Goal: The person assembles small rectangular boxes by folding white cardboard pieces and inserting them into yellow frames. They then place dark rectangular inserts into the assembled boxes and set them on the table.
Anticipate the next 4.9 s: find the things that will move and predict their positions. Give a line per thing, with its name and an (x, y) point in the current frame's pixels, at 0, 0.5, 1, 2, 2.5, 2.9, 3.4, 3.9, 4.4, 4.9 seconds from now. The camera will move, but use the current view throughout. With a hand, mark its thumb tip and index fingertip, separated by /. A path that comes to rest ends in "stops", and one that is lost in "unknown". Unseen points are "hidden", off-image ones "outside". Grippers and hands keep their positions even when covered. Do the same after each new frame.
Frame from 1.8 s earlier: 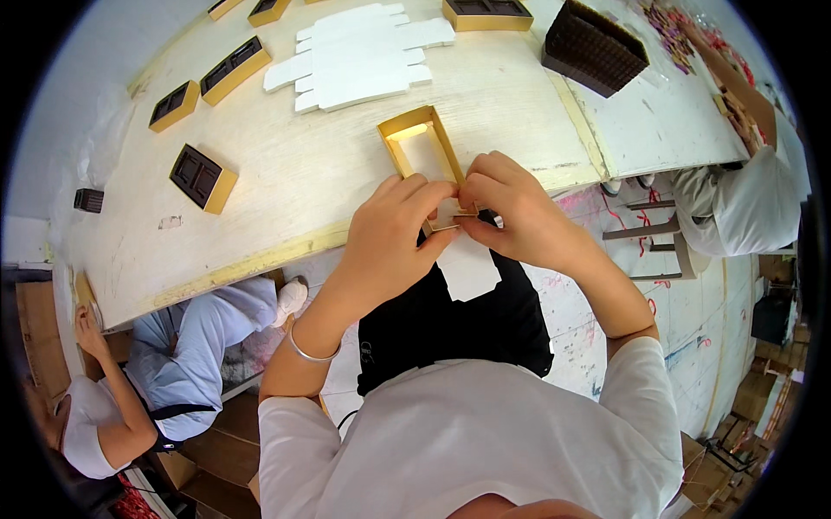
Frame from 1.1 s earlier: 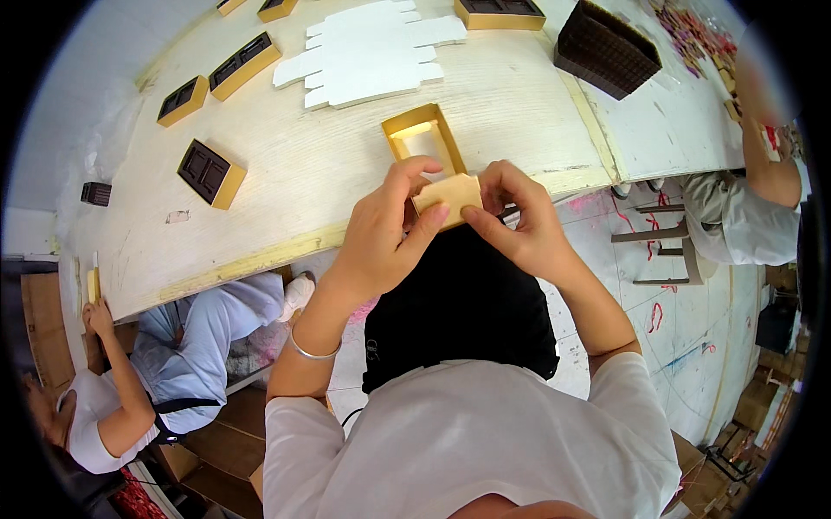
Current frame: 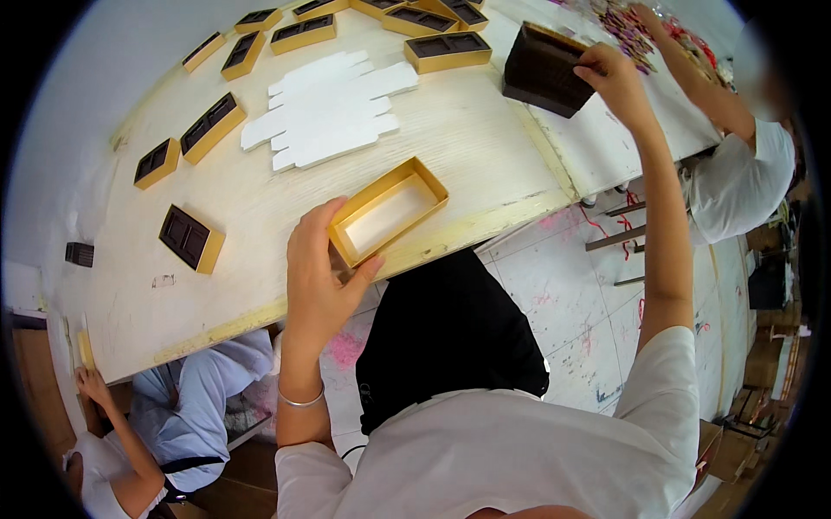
gold and white cardboard box: (387, 211) (389, 223) (425, 249) (418, 271) outside outside outside hidden hidden hidden
dark brown plastic insert: (552, 43) (453, 198) (409, 221) (412, 233) hidden hidden hidden hidden hidden hidden
gold and white cardboard box: (330, 109) (330, 109) (330, 109) (330, 109) (330, 109) (324, 106) (323, 105) (387, 210) (399, 206) (435, 231)
left hand: (376, 257)/(340, 199) (386, 262)/(353, 196) (396, 269)/(371, 203) (412, 272)/(402, 195) (335, 281)/(285, 202) (270, 244)/(236, 209) (310, 239)/(284, 193) (403, 278)/(390, 249) (395, 265)/(386, 254) (389, 266)/(368, 264)
right hand: (576, 67)/(581, 61) (439, 159)/(468, 160) (484, 206)/(427, 184) (450, 258)/(412, 220) (577, 22)/outside (347, 165)/(339, 122) (363, 129)/(358, 120) (441, 252)/(431, 227) (427, 262)/(437, 254) (418, 308)/(387, 284)

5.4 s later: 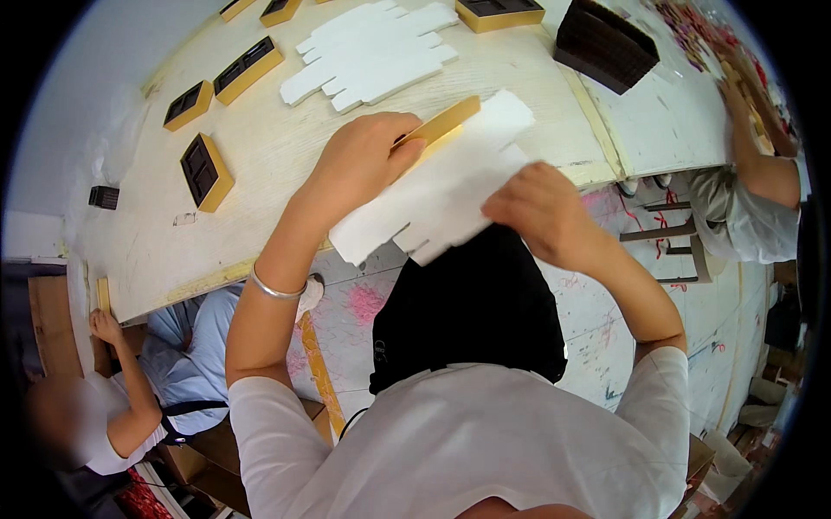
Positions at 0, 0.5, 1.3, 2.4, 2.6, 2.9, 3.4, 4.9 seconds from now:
gold and white cardboard box: (439, 186) (432, 183) (480, 187) (477, 148) (475, 151) (485, 143) (486, 134) (437, 144)
left hand: (421, 143)/(401, 144) (425, 152)/(424, 138) (457, 256)/(472, 207) (478, 183)/(471, 175) (480, 205)/(475, 194) (459, 214)/(457, 207) (439, 209)/(444, 177) (432, 188)/(423, 169)
right hand: (501, 232)/(482, 205) (460, 220)/(457, 211) (501, 225)/(514, 215) (490, 216)/(493, 191) (491, 217)/(491, 196) (481, 229)/(470, 208) (484, 201)/(479, 182) (454, 216)/(454, 191)

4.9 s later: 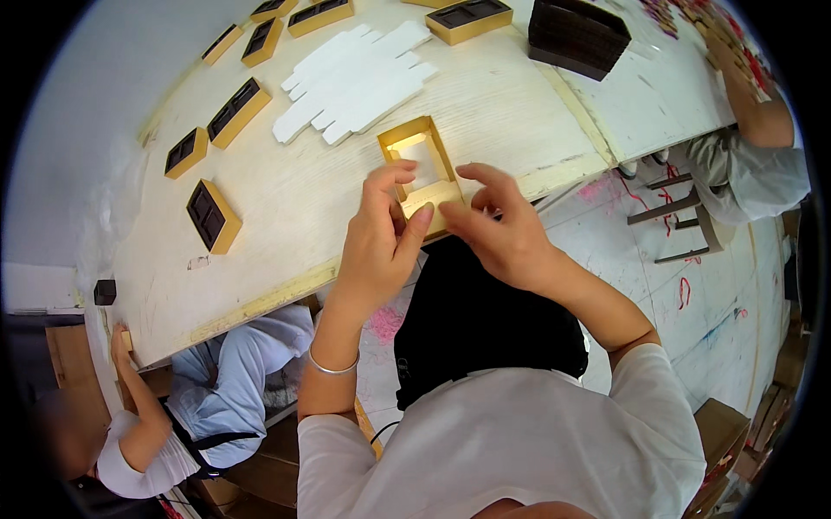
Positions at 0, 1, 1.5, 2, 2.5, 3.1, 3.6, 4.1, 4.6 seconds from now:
gold and white cardboard box: (421, 171) (459, 158) (425, 188) (429, 221) (434, 221) (556, 34) hidden hidden hidden
dark brown plastic insert: hidden (583, 6) (507, 163) (431, 195) (439, 194) (557, 19) hidden hidden hidden
gold and white cardboard box: (355, 82) (355, 82) (355, 82) (355, 82) (355, 82) (357, 78) (355, 72) (423, 197) (424, 185)
left hand: (429, 208)/(418, 190) (412, 227)/(382, 170) (434, 225)/(414, 144) (425, 235)/(425, 157) (470, 237)/(453, 152) (377, 150)/(347, 104) (352, 121)/(347, 126) (434, 262)/(432, 250) (429, 255)/(419, 234)
right hand: (454, 232)/(450, 208) (605, 30)/(606, 25) (512, 123)/(526, 133) (525, 210)/(483, 190) (491, 249)/(473, 190) (514, 2)/outside (586, 395)/(611, 406) (495, 251)/(485, 230) (475, 244)/(462, 227)

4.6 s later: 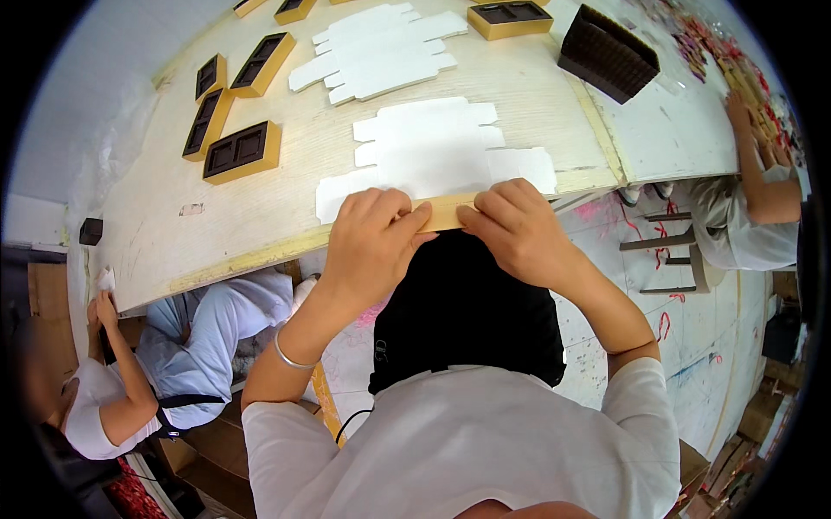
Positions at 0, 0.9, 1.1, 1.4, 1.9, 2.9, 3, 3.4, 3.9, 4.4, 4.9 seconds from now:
gold and white cardboard box: (435, 166) (433, 210) (423, 195) (425, 191) (430, 190) (467, 164) (467, 156) (466, 142) (467, 143) (449, 140) (451, 157)
left hand: (430, 236)/(424, 212) (411, 180)/(415, 146) (420, 163)/(425, 137) (418, 166)/(427, 139) (403, 187)/(434, 127) (489, 198)/(471, 188) (490, 210)/(472, 185) (477, 192)/(457, 158) (458, 204)/(457, 197) (462, 210)/(461, 176) (455, 213)/(450, 195)
right hand: (476, 232)/(467, 214) (515, 242)/(497, 216) (473, 206)/(463, 186) (451, 233)/(448, 220) (441, 251)/(443, 233) (501, 222)/(502, 209) (494, 211)/(498, 202) (490, 211)/(493, 181) (482, 218)/(475, 198) (491, 204)/(486, 180) (484, 205)/(489, 191)

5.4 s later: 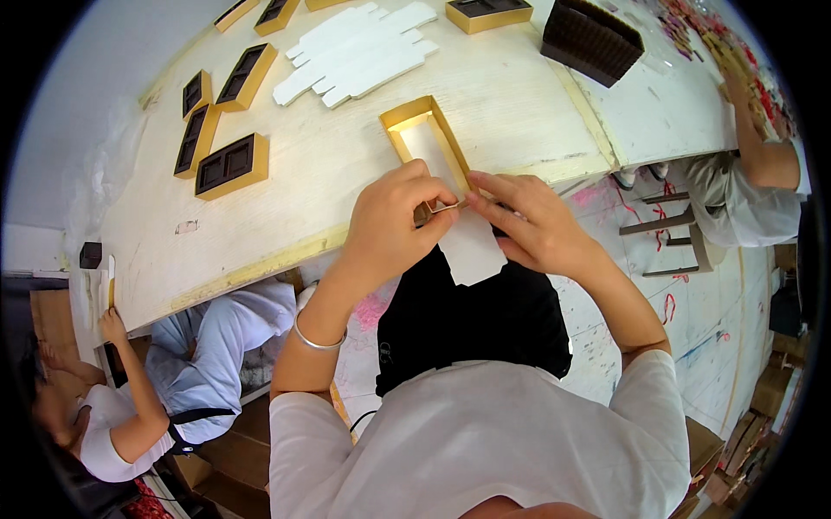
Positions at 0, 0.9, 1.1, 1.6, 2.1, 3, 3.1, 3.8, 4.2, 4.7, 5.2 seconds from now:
gold and white cardboard box: (432, 158) (425, 154) (431, 151) (462, 149) (481, 190) (465, 198) (464, 199) (533, 135) outside hidden hidden
dark brown plastic insert: hidden hidden (600, 16) outside (484, 159) (469, 168) (469, 168) (530, 113) outside hidden hidden
gold and white cardboard box: (355, 53) (355, 53) (355, 53) (355, 53) (355, 53) (355, 53) (355, 53) (355, 53) (353, 47) (410, 131) (400, 146)
left hand: (452, 213)/(446, 205) (460, 245)/(440, 195) (414, 205)/(419, 102) (427, 188)/(425, 122) (449, 205)/(446, 125) (447, 206)/(455, 125) (452, 203)/(459, 121) (436, 207)/(420, 118) (375, 92)/(362, 68) (392, 183)/(392, 176) (421, 198)/(406, 195)
right hand: (502, 227)/(467, 199) (492, 178)/(477, 161) (618, 45)/(618, 32) (637, 23)/(633, 21) (491, 122)/(500, 100) (543, 186)/(509, 165) (541, 186)/(506, 167) (589, 161)/(574, 113) (518, 99)/(498, 52) (515, 205)/(506, 160) (474, 214)/(470, 187)

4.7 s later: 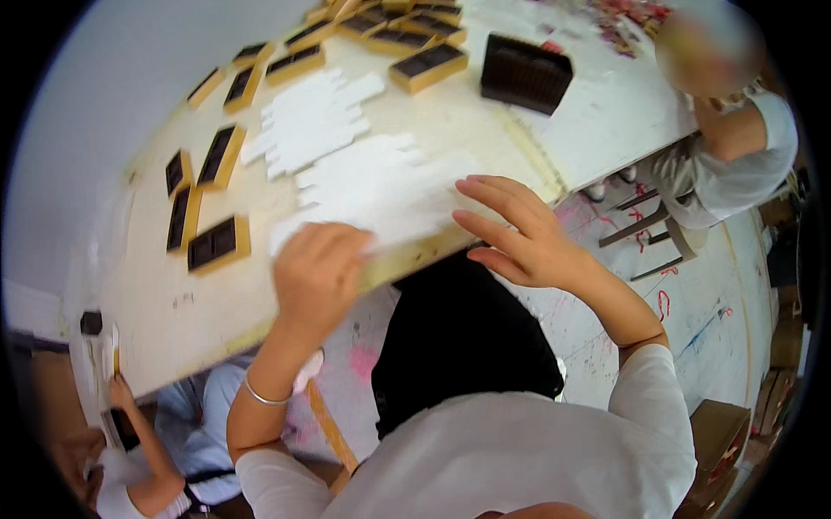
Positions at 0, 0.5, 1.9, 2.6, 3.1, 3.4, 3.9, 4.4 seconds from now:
gold and white cardboard box: (370, 201) (364, 214) (392, 272) (369, 270) (408, 241) (418, 232) (405, 219) (399, 193)
left hand: (362, 248)/(361, 242) (390, 257)/(377, 256) (365, 241)/(369, 212) (364, 237)/(376, 201) (405, 255)/(410, 231) (427, 301)/(422, 271) (432, 261)/(416, 259) (427, 237)/(405, 208)
right hand: (473, 252)/(456, 214) (442, 264)/(433, 240) (472, 297)/(450, 275) (395, 269)/(401, 266) (445, 275)/(448, 265) (459, 266)/(466, 258) (463, 286)/(438, 254) (437, 245)/(434, 215)

